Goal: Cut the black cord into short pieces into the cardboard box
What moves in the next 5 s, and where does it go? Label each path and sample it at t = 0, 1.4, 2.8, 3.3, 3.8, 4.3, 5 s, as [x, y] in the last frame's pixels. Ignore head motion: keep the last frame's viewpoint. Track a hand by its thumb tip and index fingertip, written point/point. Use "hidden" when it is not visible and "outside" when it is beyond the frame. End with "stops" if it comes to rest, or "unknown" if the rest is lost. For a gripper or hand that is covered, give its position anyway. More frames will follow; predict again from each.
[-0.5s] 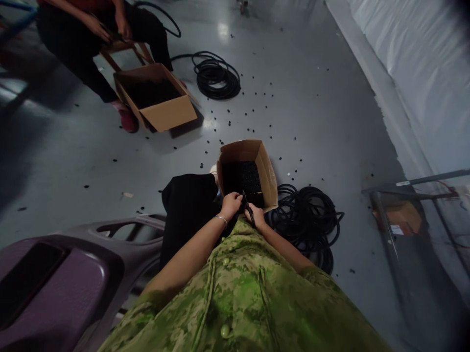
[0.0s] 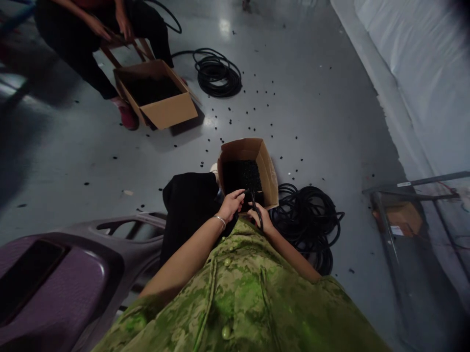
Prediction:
left hand: [247, 193]/[247, 191] [247, 196]/[247, 198] stops

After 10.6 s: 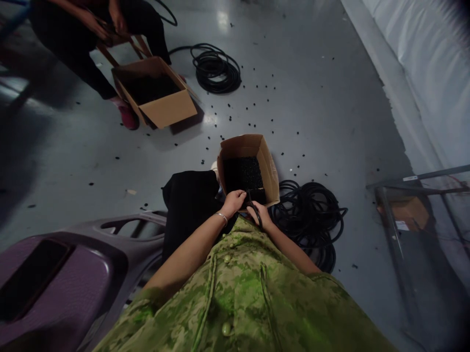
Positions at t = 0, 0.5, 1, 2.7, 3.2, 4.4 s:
black-handled scissors: [251, 204] [251, 206] [249, 206] [250, 202] [263, 197] [261, 195]
right hand: [248, 207]/[246, 206] [249, 209]/[246, 207] [247, 209]/[246, 206] [246, 204]/[245, 203] [261, 192]/[255, 186] [257, 191]/[254, 185]

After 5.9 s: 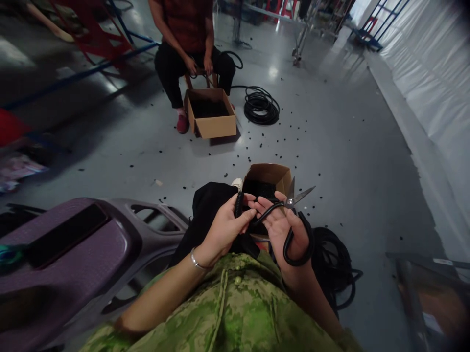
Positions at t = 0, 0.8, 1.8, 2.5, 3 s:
black-handled scissors: [287, 215] [277, 218] [262, 228] [260, 225] [257, 229]
black cord: [239, 205] [234, 205] [256, 219] [261, 217] [263, 241]
left hand: [260, 209]/[255, 199] [251, 203]/[249, 202] [269, 219]/[263, 223] [267, 230]/[268, 225] [264, 229]/[262, 226]
right hand: [288, 208]/[276, 194] [267, 219]/[262, 202] [260, 230]/[263, 220] [258, 232]/[264, 217] [266, 232]/[262, 230]

